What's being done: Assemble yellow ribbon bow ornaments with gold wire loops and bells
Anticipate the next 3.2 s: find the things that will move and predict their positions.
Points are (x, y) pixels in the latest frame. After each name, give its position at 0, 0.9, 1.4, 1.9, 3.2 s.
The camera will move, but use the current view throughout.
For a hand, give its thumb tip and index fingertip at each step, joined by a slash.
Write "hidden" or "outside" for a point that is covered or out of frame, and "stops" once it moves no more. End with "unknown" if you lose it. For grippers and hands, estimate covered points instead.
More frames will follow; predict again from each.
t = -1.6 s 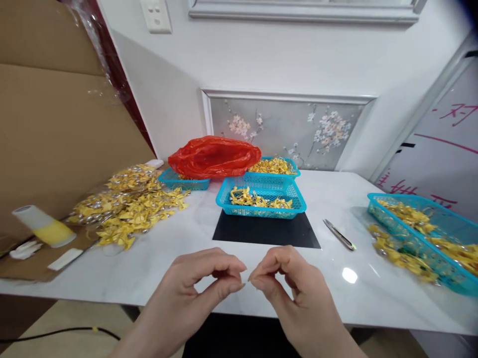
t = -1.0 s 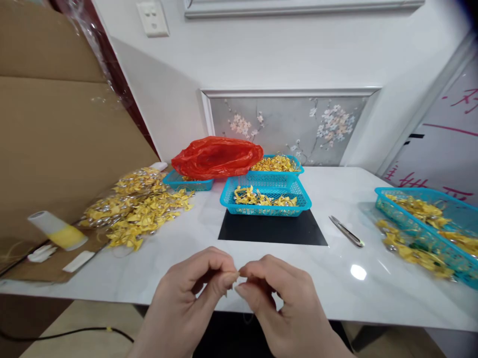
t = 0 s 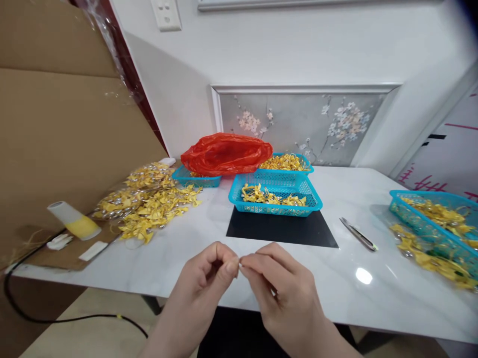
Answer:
thin gold thread: (240, 264) (241, 267) (252, 293) (265, 326) (244, 275)
left hand: (238, 256)/(232, 279) (237, 279)/(238, 270) unknown

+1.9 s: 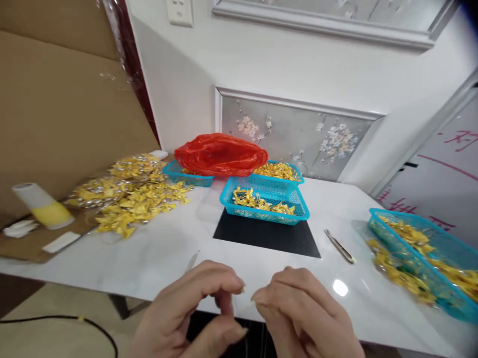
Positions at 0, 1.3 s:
thin gold thread: (247, 333) (230, 279)
left hand: (231, 312)/(242, 294) (229, 276)/(224, 299)
right hand: (262, 298)/(252, 315) (233, 302)/(223, 289)

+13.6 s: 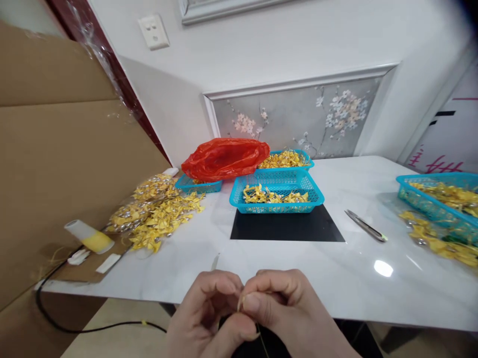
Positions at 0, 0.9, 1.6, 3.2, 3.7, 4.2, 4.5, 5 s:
thin gold thread: (242, 303) (245, 315) (239, 282) (288, 249) (293, 251) (210, 297) (219, 297) (255, 302)
right hand: (235, 300)/(236, 322) (240, 295)/(249, 318) (254, 270)/(242, 283) unknown

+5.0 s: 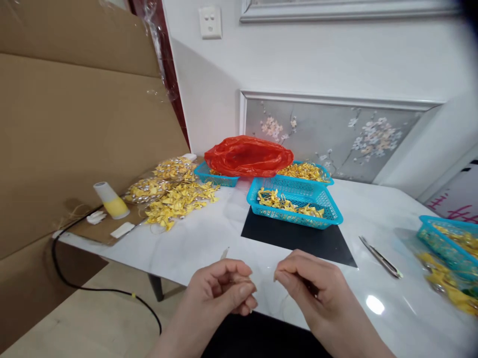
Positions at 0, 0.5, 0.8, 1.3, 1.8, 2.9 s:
thin gold thread: (278, 296) (288, 270) (301, 278) (310, 246) (332, 246) (316, 237)
left hand: (259, 281)/(255, 278) (224, 254)/(218, 265) (211, 261)/(197, 268) (225, 253)/(221, 262) (248, 271)/(251, 268) (300, 264)/(291, 277)
right hand: (280, 269)/(279, 292) (295, 270)/(296, 291) (302, 262)/(303, 280) (330, 242)/(328, 255) (344, 235)/(354, 266) (332, 204)/(347, 230)

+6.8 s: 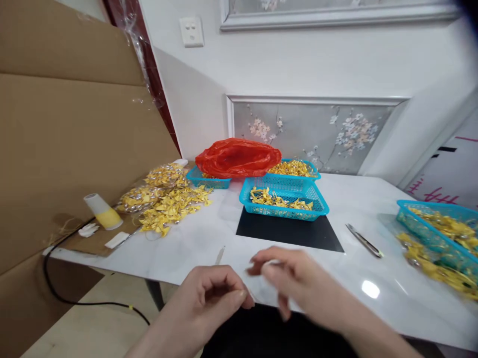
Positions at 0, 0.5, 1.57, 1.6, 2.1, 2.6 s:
thin gold thread: (252, 297) (247, 289) (250, 287) (251, 287) (252, 299) (247, 295)
left hand: (247, 289)/(247, 310) (241, 270)/(242, 302) (251, 282)/(245, 307) (252, 284)/(246, 307) (247, 298)/(243, 318) (247, 274)/(237, 306)
right hand: (265, 266)/(261, 265) (256, 280)/(251, 305) (260, 278)/(255, 303) (261, 278)/(256, 305) (276, 296)/(268, 317) (260, 284)/(253, 307)

